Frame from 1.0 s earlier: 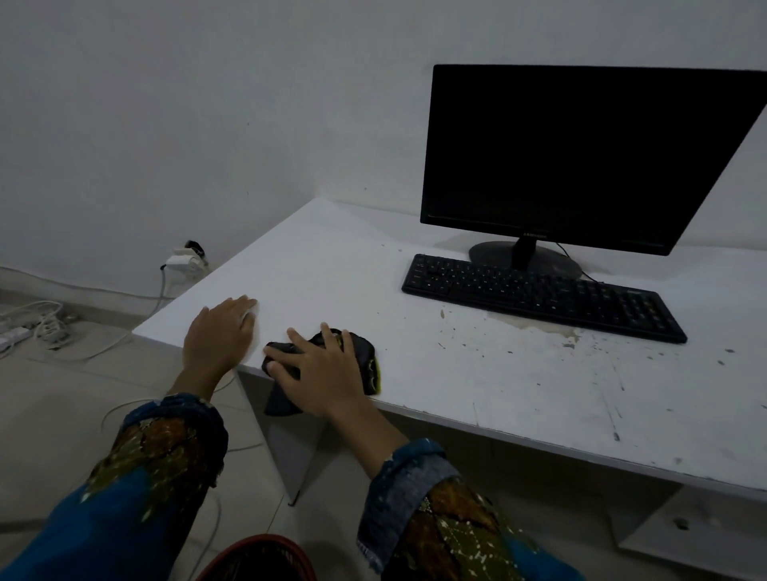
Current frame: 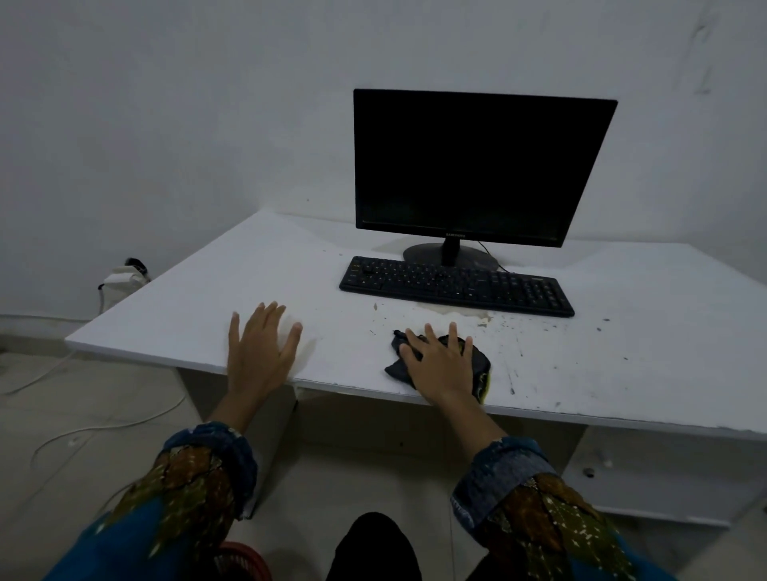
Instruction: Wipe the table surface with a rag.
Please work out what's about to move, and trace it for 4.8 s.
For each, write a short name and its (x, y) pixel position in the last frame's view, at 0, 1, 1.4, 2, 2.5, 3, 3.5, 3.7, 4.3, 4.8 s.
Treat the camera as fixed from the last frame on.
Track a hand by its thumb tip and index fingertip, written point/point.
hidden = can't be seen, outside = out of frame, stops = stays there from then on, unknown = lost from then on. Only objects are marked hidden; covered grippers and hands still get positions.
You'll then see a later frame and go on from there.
dark rag: (439, 365) (510, 364) (511, 364) (533, 363) (575, 327) (618, 307) (622, 294) (616, 296) (611, 295) (624, 300)
left hand: (299, 326)/(280, 310) (451, 324)/(438, 333) (497, 349)/(461, 355) (503, 340)/(495, 332) (534, 304)/(526, 304) (581, 290)/(575, 283) (586, 268)/(582, 264) (595, 275)/(601, 265) (598, 295)/(583, 295) (436, 267)/(429, 255)
right hand: (403, 343)/(408, 324) (551, 336)/(565, 344) (538, 356)/(565, 356) (575, 364)/(587, 355) (637, 323)/(638, 326) (683, 304)/(678, 304) (670, 290)/(672, 289) (646, 288)/(649, 281) (637, 304)/(641, 291) (522, 286)/(532, 277)

